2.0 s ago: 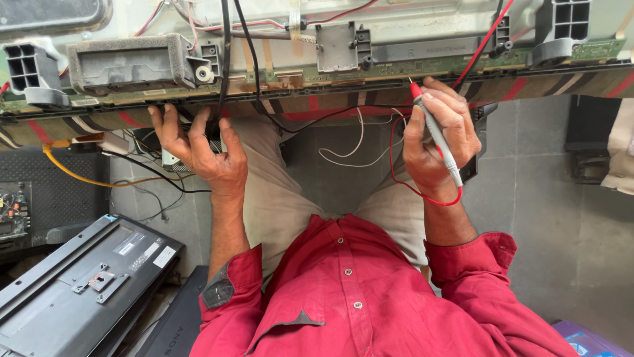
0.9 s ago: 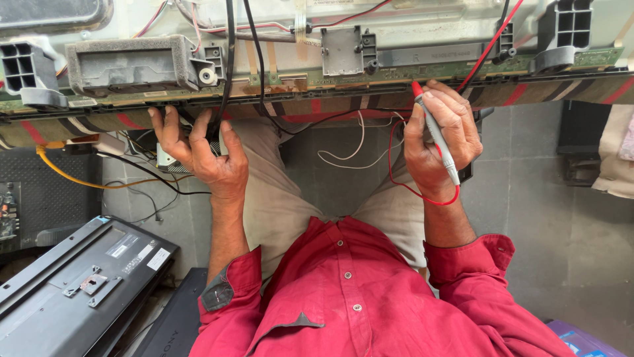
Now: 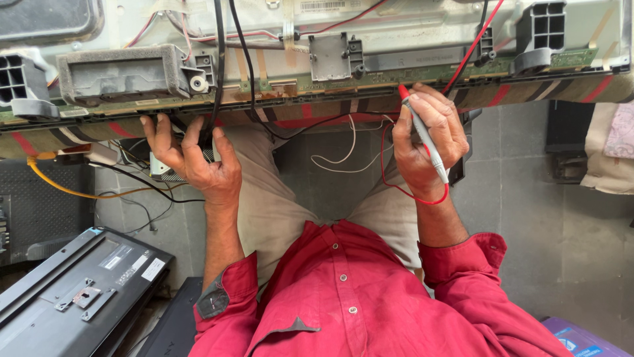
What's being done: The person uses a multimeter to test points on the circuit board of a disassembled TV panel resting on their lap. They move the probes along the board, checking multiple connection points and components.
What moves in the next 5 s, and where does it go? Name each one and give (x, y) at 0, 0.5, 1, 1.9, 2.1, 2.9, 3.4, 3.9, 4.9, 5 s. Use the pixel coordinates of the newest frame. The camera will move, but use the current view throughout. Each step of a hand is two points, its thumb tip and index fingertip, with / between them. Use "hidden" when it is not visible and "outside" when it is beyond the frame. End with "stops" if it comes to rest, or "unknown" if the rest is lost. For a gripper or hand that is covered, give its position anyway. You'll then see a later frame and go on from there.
red and grey multimeter probe: (424, 135) (428, 134) (428, 134) (381, 123) (366, 124) (361, 126) (343, 144) (299, 134) (279, 134) (287, 133)
right hand: (407, 101)/(412, 97) (410, 102)/(418, 96) (409, 102)/(418, 96) (365, 109)/(368, 108) (351, 106)/(353, 105) (349, 109)/(350, 110) (327, 125)/(330, 127) (284, 118)/(283, 121) (267, 118)/(259, 122) (276, 114)/(268, 119)

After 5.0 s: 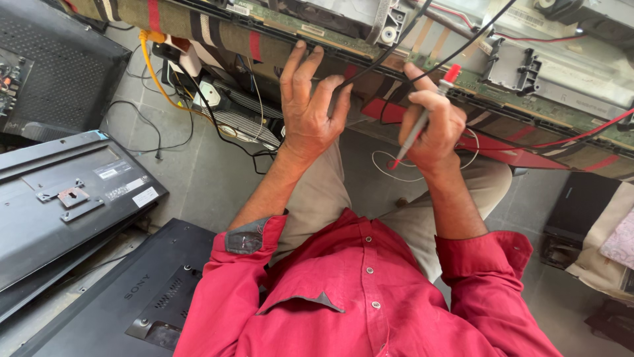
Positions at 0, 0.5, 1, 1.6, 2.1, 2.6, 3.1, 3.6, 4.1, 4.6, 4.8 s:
red and grey multimeter probe: (424, 117) (476, 138) (472, 146) (471, 151) (491, 159) (465, 120) (465, 117) (466, 119) (479, 123) (514, 156) (505, 159)
left hand: (349, 85)/(339, 77) (401, 101)/(414, 66) (401, 86)/(422, 57) (414, 83)/(415, 55) (408, 66)/(419, 60) (421, 63)/(408, 54) (417, 66)/(404, 57) (414, 73)/(403, 64) (422, 72)/(412, 64) (388, 91)/(382, 88) (256, 87)/(256, 86)
right hand: (419, 96)/(418, 97) (458, 114)/(470, 118) (446, 119)/(469, 126) (444, 126)/(467, 130) (464, 135)/(487, 135) (447, 98)/(465, 91) (455, 94)/(467, 86) (459, 95)/(467, 88) (471, 100)/(480, 94) (503, 133)/(522, 132) (494, 132)/(509, 133)

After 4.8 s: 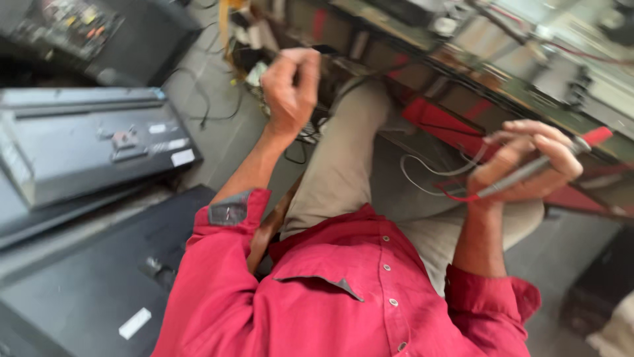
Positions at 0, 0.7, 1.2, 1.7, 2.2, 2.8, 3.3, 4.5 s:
red and grey multimeter probe: (535, 166) (591, 193) outside outside (550, 98) (532, 82) (523, 78) (526, 81)
black power cord with plug: (411, 63) (411, 63) (316, 101) (329, 137) (324, 167) (312, 159) (345, 88) (396, 54)
left hand: (311, 54)/(311, 55) (265, 30)/(246, 23) (257, 7)/outside (253, 43)/(241, 18) (380, 203)/(393, 188) (392, 186)/(399, 174) (421, 90)/(423, 58) (401, 69)/(418, 46)
right hand: (529, 137)/(545, 140) (580, 161)/(598, 172) outside outside (489, 98)/(597, 59) (486, 90)/(629, 33) (480, 85)/(615, 27) (487, 87)/(614, 34)

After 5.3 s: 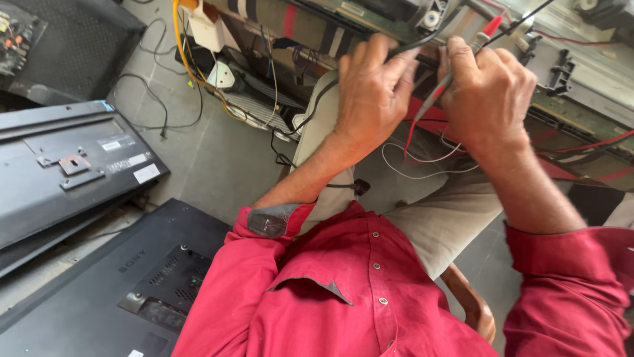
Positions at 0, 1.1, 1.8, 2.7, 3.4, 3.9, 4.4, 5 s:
red and grey multimeter probe: (458, 67) (451, 65) (491, 107) (498, 102) (504, 98) (494, 95) (487, 87) (479, 125)
black power cord with plug: (394, 52) (298, 173) (261, 119) stops
left hand: (412, 71)/(416, 46) (367, 8)/(357, 13) (419, 81)/(418, 43) (457, 81)/(462, 38) (460, 80)/(464, 42) (462, 80)/(465, 43) (464, 79)/(469, 44) (458, 80)/(465, 52)
right hand: (453, 58)/(454, 43) (447, 56)/(453, 44) (480, 77)/(485, 63) (497, 83)/(502, 69) (503, 78)/(506, 73) (495, 86)/(499, 67) (493, 87)/(495, 63) (484, 101)/(498, 86)

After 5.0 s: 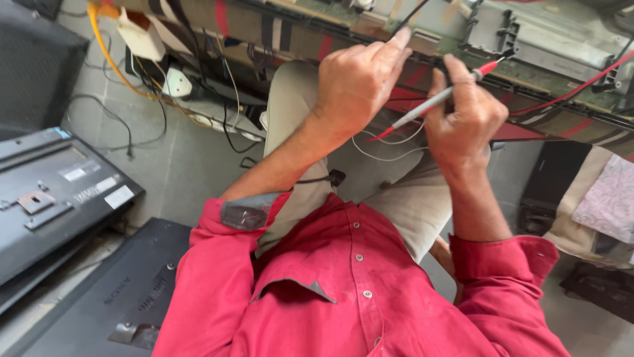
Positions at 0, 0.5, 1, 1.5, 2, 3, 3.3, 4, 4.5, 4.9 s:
red and grey multimeter probe: (436, 100) (428, 84) (429, 82) (428, 98) (432, 97) (428, 95) stops
left hand: (408, 56)/(408, 26) (388, 60)/(408, 26) (392, 67)/(412, 31) (391, 73)/(427, 35) (402, 65)/(411, 24) (410, 52)/(410, 30) (412, 53)/(407, 31) (387, 66)/(419, 35) (394, 67)/(412, 30) (386, 76)/(414, 38)
right hand: (437, 74)/(448, 57) (426, 58)/(439, 50) (428, 53)/(440, 47) (426, 64)/(439, 46) (425, 64)/(446, 48) (425, 56)/(444, 51) (425, 56)/(443, 51) (427, 51)/(441, 48) stops

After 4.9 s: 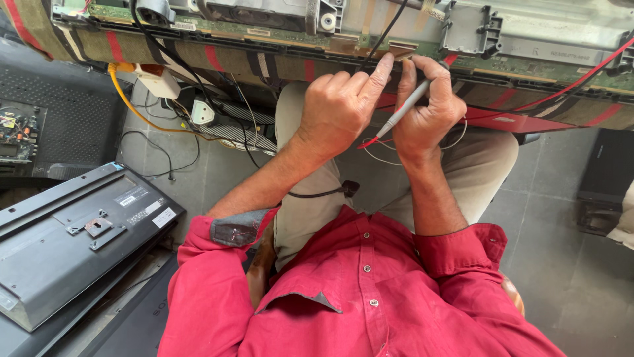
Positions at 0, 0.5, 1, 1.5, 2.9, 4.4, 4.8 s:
red and grey multimeter probe: (412, 100) (412, 101) (412, 106) (410, 109) (423, 117) (407, 119) (416, 113)
left hand: (370, 89)/(389, 50) (370, 93)/(395, 51) (376, 89)/(403, 46) (380, 87)/(382, 47) (384, 74)/(383, 41) (379, 89)/(391, 47) (381, 99)/(398, 52)
right hand: (408, 60)/(417, 58) (408, 60)/(416, 59) (408, 66)/(416, 56) (407, 71)/(412, 56) (414, 85)/(420, 82) (399, 92)/(408, 84) (402, 87)/(418, 80)

